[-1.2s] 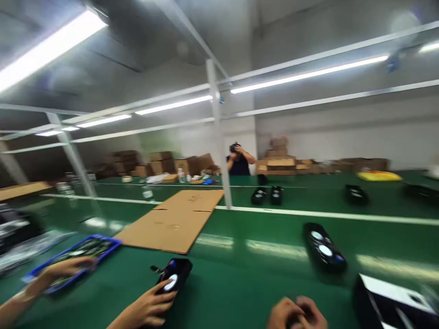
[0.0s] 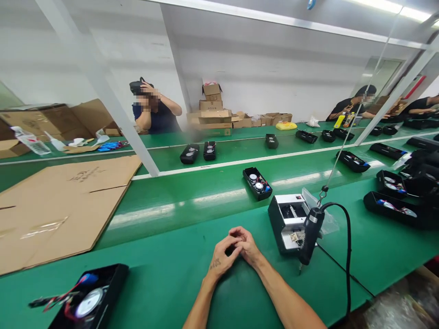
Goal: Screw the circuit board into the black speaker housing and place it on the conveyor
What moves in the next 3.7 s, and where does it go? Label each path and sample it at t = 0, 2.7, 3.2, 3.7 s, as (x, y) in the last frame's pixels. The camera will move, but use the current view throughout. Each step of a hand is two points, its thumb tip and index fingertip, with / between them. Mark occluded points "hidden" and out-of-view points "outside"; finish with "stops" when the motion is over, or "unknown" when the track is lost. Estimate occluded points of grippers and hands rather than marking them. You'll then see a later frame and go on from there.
right hand: (236, 246)/(232, 234) (233, 273)/(232, 257) (233, 272)/(232, 257) (230, 267)/(231, 257)

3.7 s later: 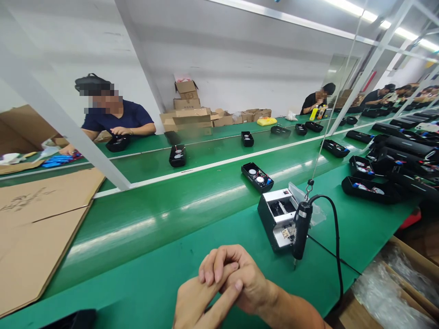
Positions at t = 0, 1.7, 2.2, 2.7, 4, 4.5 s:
black speaker housing: (74, 321) outside outside (227, 302) (228, 301) (230, 297)
small green circuit board: hidden outside outside outside (223, 326) hidden
left hand: (223, 293)/(243, 284) outside outside outside (215, 328)/(210, 306) (220, 322)/(226, 309)

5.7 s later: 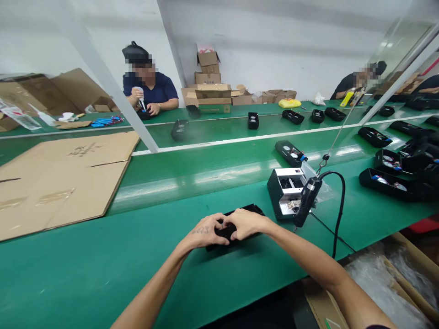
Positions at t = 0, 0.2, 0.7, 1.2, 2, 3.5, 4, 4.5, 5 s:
black corded electric screwdriver: (307, 202) (307, 202) (307, 202) (307, 202) (305, 199) (287, 223) (278, 223) (265, 225) (329, 209)
small green circuit board: hidden hidden hidden hidden (236, 250) (243, 243) stops
left hand: (228, 244)/(222, 241) (227, 240)/(219, 236) (226, 238)/(217, 232) (228, 240)/(218, 237) (232, 258)/(226, 257) (236, 251)/(235, 248) (237, 251)/(236, 247) (237, 250)/(235, 248) (235, 244)/(233, 248)
right hand: (232, 240)/(223, 231) (230, 239)/(224, 227) (229, 238)/(227, 228) (227, 238)/(223, 229) (301, 199)/(311, 190) (267, 220)/(270, 212) (258, 221)/(262, 215) (248, 223)/(257, 225) (301, 199)/(309, 194)

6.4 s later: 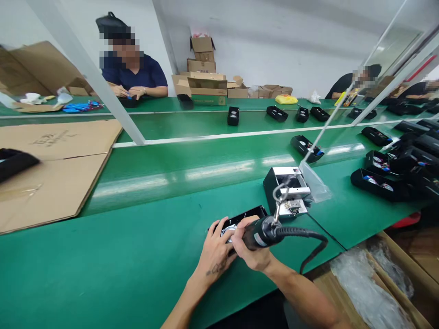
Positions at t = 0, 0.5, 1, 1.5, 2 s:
black speaker housing: (238, 228) (239, 229) (239, 229) (233, 238) (230, 239)
black corded electric screwdriver: (257, 236) (253, 239) (249, 250) (312, 227) (290, 231)
left hand: (237, 247)/(240, 240) (236, 246)/(242, 234) (234, 245)/(243, 236) (238, 253)/(234, 250) (246, 247)/(243, 249)
right hand: (232, 238)/(240, 228) (228, 245)/(235, 236) (221, 254)/(231, 242) (332, 231)/(303, 207) (324, 243)/(274, 224)

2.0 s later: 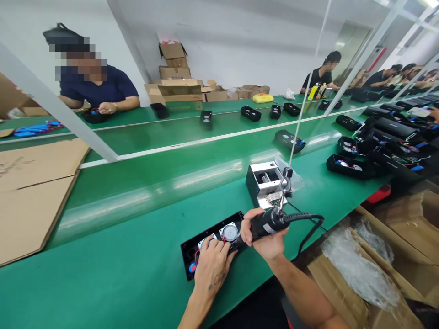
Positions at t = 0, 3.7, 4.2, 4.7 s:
black speaker housing: (216, 243) (180, 170) stops
black corded electric screwdriver: (263, 225) (278, 198) stops
left hand: (233, 248)/(230, 251) (182, 196)/(188, 190) (211, 217)/(214, 210) (210, 223)/(217, 223)

